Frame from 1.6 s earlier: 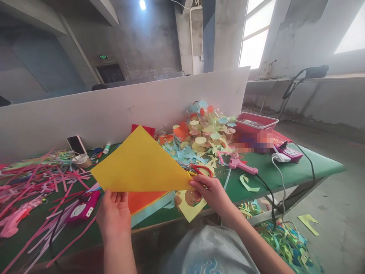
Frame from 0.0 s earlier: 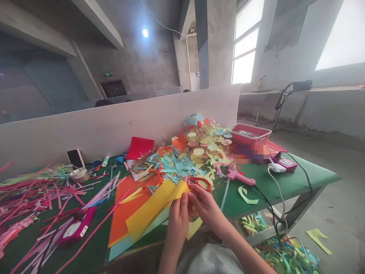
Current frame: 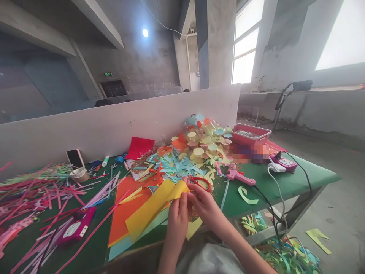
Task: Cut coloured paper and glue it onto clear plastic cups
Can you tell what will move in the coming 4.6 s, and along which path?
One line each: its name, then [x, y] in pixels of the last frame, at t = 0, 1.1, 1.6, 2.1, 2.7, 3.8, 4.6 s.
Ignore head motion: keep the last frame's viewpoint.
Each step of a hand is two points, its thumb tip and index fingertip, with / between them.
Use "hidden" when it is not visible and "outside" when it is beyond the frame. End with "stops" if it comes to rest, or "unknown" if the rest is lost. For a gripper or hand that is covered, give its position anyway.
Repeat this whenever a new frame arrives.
yellow paper sheet: [155, 205] [155, 179] [145, 171] [103, 205] [103, 191] [174, 189] [152, 177]
left hand: [187, 194]/[189, 186] [141, 190]/[151, 183] [133, 192]/[139, 183] unknown
right hand: [186, 192]/[180, 192] [182, 224]/[167, 220] [182, 229]/[163, 224] [189, 222]/[170, 224] [178, 223]/[180, 228] [189, 189]/[184, 204] unknown

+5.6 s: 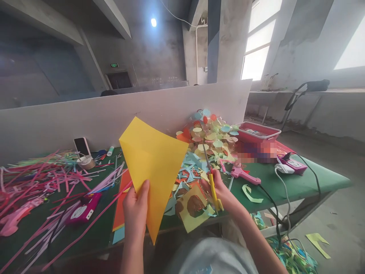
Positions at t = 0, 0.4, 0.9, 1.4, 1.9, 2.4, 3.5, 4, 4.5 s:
yellow paper sheet: [153, 164] [153, 159] [162, 156] [162, 157] [163, 161] [163, 160] [174, 165] [177, 170] [177, 173]
scissors with red and yellow handles: [211, 179] [211, 190] [209, 192] [209, 193] [208, 194] [209, 195] [204, 191] [205, 191] [202, 192]
left hand: [147, 181]/[144, 178] [147, 180]/[145, 179] [153, 181]/[150, 179] [153, 182]/[150, 181] [151, 183]/[149, 184] [152, 182]/[150, 182] [162, 184]/[161, 183] [166, 186]/[167, 185] [168, 188]/[169, 186]
right hand: [198, 180]/[207, 178] [200, 198]/[210, 198] [199, 200]/[206, 203] [199, 201]/[209, 206] [199, 204]/[212, 207] [201, 205]/[211, 209] [198, 197]/[207, 207] [197, 194]/[203, 206] [192, 195]/[199, 204]

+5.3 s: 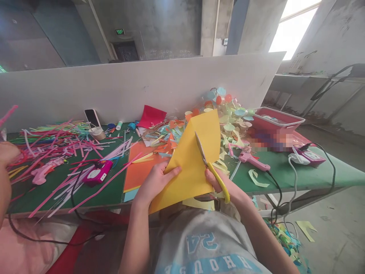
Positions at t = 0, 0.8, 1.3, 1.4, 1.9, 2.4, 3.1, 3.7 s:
yellow paper sheet: [189, 164] [189, 170] [186, 168] [183, 170] [168, 160] [170, 161] [190, 143] [190, 146]
scissors with red and yellow handles: hidden [211, 165] [205, 153] [202, 151] [194, 141] [190, 133] stops
left hand: [181, 168]/[180, 167] [185, 174]/[185, 168] [184, 169]/[183, 167] [183, 167]/[182, 168] [168, 158]/[165, 161] [166, 155]/[165, 162] [180, 151]/[176, 153] [175, 148]/[171, 153]

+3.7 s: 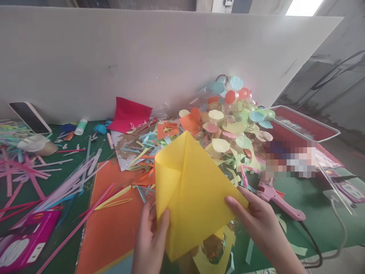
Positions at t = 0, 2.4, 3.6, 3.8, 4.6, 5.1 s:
yellow paper sheet: [194, 194] [200, 206] [190, 203] [190, 203] [206, 228] [230, 245]
left hand: [167, 204]/[160, 195] [157, 206]/[154, 198] [161, 209]/[157, 199] [162, 212]/[158, 202] [170, 246]/[163, 254] [191, 264]/[182, 260]
right hand: [224, 196]/[225, 205] [233, 178]/[211, 181] [224, 189]/[214, 192] [225, 184]/[216, 191] [246, 203]/[232, 203] [277, 225]/[257, 221]

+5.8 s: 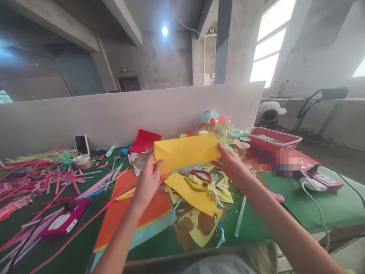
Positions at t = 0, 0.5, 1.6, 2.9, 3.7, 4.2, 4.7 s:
yellow paper sheet: [187, 151] [194, 143] [205, 151] [184, 151] [186, 157] [186, 164] [188, 161]
left hand: [164, 160]/[163, 162] [179, 159]/[178, 161] [183, 162]/[181, 163] [172, 160]/[172, 157] [173, 165]/[170, 168] [167, 161]/[165, 171] [169, 161]/[163, 154]
right hand: [215, 145]/[210, 149] [172, 167]/[183, 177] [181, 167]/[185, 175] [201, 151]/[201, 150] [199, 150]/[194, 154] [201, 159]/[196, 157] [205, 158]/[199, 158]

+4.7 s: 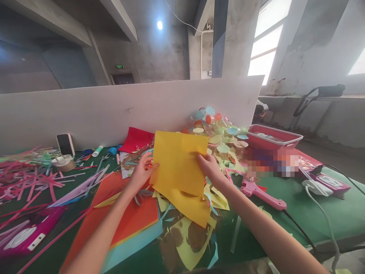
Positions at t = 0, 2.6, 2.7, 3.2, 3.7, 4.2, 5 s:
yellow paper sheet: [180, 162] [127, 139] [125, 140] [125, 140] [135, 141] [138, 143] [141, 144]
left hand: [158, 162]/[152, 154] [122, 155]/[124, 159] [120, 156]/[122, 159] [122, 157]/[122, 158] [130, 157]/[131, 158] [133, 159]/[135, 159] [136, 158]/[136, 156]
right hand: [198, 159]/[192, 158] [174, 187]/[185, 183] [174, 187]/[187, 185] [174, 184]/[186, 183] [172, 185]/[189, 185] [172, 182]/[186, 184] [170, 185]/[181, 180]

